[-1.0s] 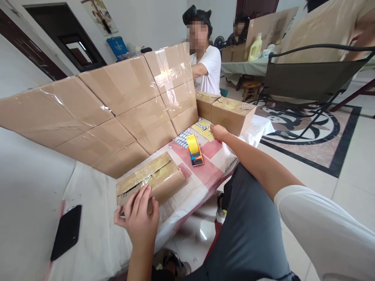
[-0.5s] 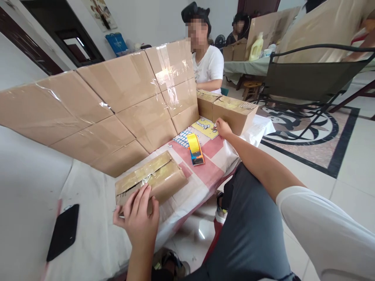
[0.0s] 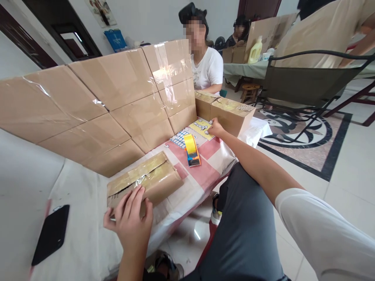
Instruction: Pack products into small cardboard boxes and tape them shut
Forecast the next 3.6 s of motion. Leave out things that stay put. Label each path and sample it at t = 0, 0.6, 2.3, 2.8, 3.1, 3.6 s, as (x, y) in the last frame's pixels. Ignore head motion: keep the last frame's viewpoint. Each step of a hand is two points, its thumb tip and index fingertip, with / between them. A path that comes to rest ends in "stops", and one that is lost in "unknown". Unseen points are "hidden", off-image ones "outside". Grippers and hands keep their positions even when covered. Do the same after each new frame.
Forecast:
small cardboard box with yellowish tape: (144, 184) (146, 183) (142, 186) (138, 185) stops
right hand: (208, 132)/(211, 122) (205, 121)/(206, 119) (180, 183)/(172, 174) (181, 186)/(172, 170) (183, 193)/(173, 174) (178, 187)/(171, 169)

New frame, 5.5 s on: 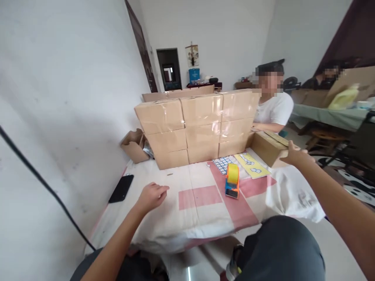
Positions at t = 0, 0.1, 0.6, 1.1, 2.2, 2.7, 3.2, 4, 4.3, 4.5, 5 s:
small brown cardboard box: (134, 147) (134, 147) (137, 145) (129, 151) (186, 205) (185, 205) (184, 209) (183, 213) (183, 211) (183, 212) (181, 202)
white and brown product packet: (147, 150) (147, 150) (143, 144) hidden (177, 190) (175, 200) (177, 205) (183, 206) (183, 206) (183, 206) hidden
left hand: (165, 191)/(168, 190) (150, 174)/(153, 170) (134, 146)/(131, 143) (118, 158)/(123, 152) (155, 193)/(157, 193) (150, 204)/(154, 202) (149, 210)/(153, 202) (154, 212)/(161, 203) (155, 213)/(162, 199) (148, 222)/(161, 210) (159, 207)/(160, 198)
right hand: (274, 146)/(289, 141) (246, 146)/(250, 141) (141, 161)/(143, 153) unknown

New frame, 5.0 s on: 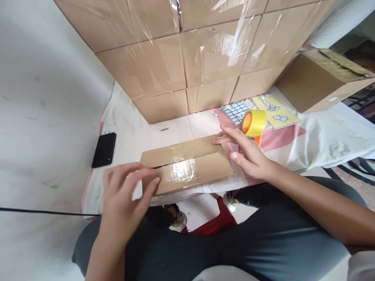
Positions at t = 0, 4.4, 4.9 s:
orange and blue tape dispenser with yellow roll: (253, 126) (247, 136) (247, 136)
right hand: (228, 155)/(220, 125) (252, 128)/(248, 128) (249, 128)/(249, 128)

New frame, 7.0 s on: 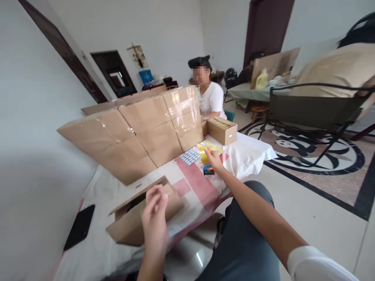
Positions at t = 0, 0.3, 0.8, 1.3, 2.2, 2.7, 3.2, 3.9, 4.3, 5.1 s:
strip of clear tape: hidden (154, 192) (157, 194) (168, 197) (170, 207) (169, 216) (154, 212) (157, 205) (158, 205) (151, 206)
left hand: (165, 196)/(168, 196) (154, 192)/(158, 195) (156, 195)/(159, 198) (166, 198)/(169, 202) (166, 209)/(172, 208) (164, 222)/(168, 217) (139, 218)/(149, 220) (151, 200)/(157, 210) (150, 198)/(156, 206) (138, 202)/(144, 201)

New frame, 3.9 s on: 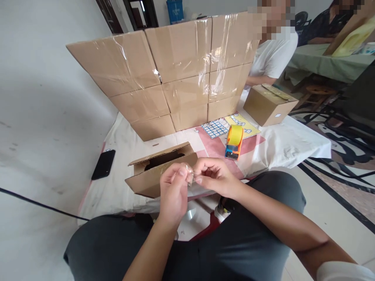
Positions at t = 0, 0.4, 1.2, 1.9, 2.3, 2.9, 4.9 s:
small brown cardboard box: (159, 170) (159, 170) (159, 170) (166, 170) (167, 167) (168, 169) (168, 170)
strip of clear tape: (190, 176) (190, 175) (181, 173) (157, 169) (162, 164) (167, 164) hidden
left hand: (184, 167)/(188, 179) (182, 164)/(186, 174) (167, 165)/(173, 165) (142, 157)/(148, 159) (160, 160)/(156, 157) (165, 160)/(153, 144) (165, 165)/(161, 176)
right hand: (193, 182)/(198, 178) (192, 174)/(192, 169) (187, 178)/(190, 185) (181, 170)/(181, 168) (181, 169)/(178, 166) (180, 170)/(179, 157) (169, 155)/(166, 153)

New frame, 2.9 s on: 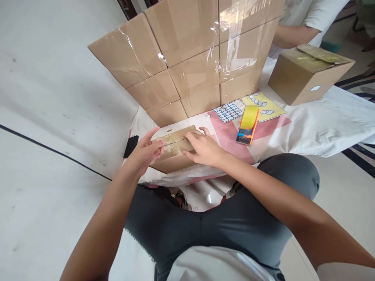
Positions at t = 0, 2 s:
left hand: (167, 141)/(160, 127) (172, 147)/(168, 155)
right hand: (184, 151)/(184, 140) (175, 138)/(174, 137)

